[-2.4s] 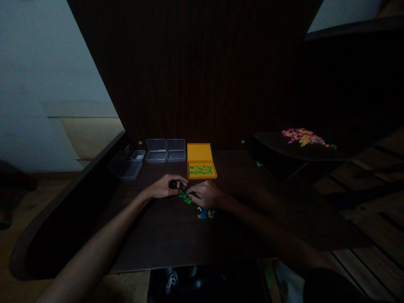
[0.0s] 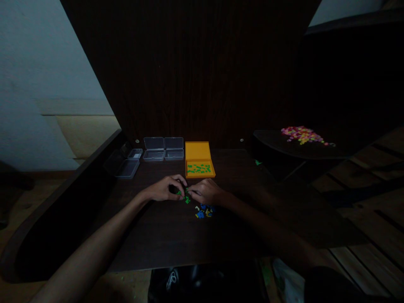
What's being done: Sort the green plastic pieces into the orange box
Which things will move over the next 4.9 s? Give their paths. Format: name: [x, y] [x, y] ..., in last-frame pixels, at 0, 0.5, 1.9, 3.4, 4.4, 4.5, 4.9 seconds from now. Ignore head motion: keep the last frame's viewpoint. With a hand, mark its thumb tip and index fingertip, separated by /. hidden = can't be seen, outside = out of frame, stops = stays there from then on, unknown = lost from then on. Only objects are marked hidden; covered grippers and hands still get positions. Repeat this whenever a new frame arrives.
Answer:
left hand: [183, 200]/[184, 198] [184, 200]/[184, 199] [185, 204]/[187, 201] [177, 192]/[181, 192] [183, 190]/[183, 192] stops

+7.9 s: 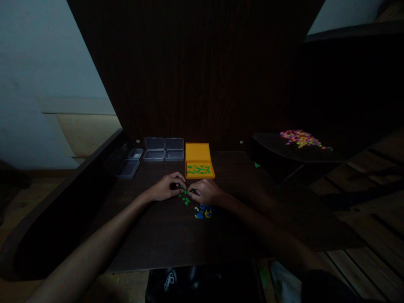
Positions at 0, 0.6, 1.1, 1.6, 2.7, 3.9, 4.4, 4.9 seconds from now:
small green plastic piece: [187, 191] [189, 192] [189, 193] [190, 191] [200, 164] [196, 163] [196, 165] hidden
left hand: [184, 191]/[187, 191] [183, 195]/[187, 192] [183, 197]/[187, 194] [186, 196]/[186, 193] [186, 197]/[187, 193] [185, 196]/[186, 192] [181, 195]/[186, 189] [174, 180]/[178, 181]
right hand: [190, 194]/[187, 194] [192, 195]/[188, 192] [192, 195]/[188, 194] [192, 192]/[189, 192] [201, 163]/[199, 165] [198, 163]/[196, 164] [198, 165]/[195, 164] [187, 195]/[181, 192]

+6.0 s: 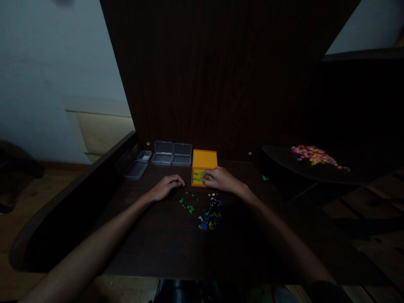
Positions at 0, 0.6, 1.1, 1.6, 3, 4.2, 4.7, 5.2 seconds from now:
small green plastic piece: [203, 178] [211, 172] [210, 175] hidden hidden hidden hidden hidden
left hand: [180, 184]/[184, 187] [181, 184]/[184, 189] [184, 188]/[185, 189] [185, 192]/[187, 193] [188, 200]/[189, 196] stops
right hand: [204, 182]/[203, 182] [211, 173]/[211, 173] [213, 177]/[209, 177] [201, 203]/[194, 196] [205, 199]/[199, 195] [201, 202]/[197, 200] [202, 202]/[200, 201] [201, 198]/[198, 195]

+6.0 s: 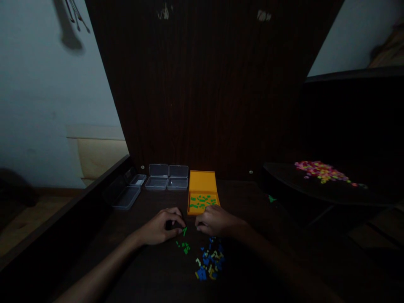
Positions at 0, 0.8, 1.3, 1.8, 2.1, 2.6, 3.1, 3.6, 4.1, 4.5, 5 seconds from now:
small green plastic piece: [196, 226] [200, 216] [215, 198] [215, 197] [215, 196] [213, 196] [214, 196] [214, 196] [213, 196] hidden hidden
right hand: [199, 230]/[197, 229] [204, 222]/[201, 220] [217, 199]/[215, 200] [217, 199]/[215, 200] [216, 196]/[215, 197] [214, 197]/[213, 196] [219, 195]/[213, 196] [216, 197]/[214, 198] [214, 198]/[211, 198] [218, 196]/[212, 196] [218, 197]/[212, 198]

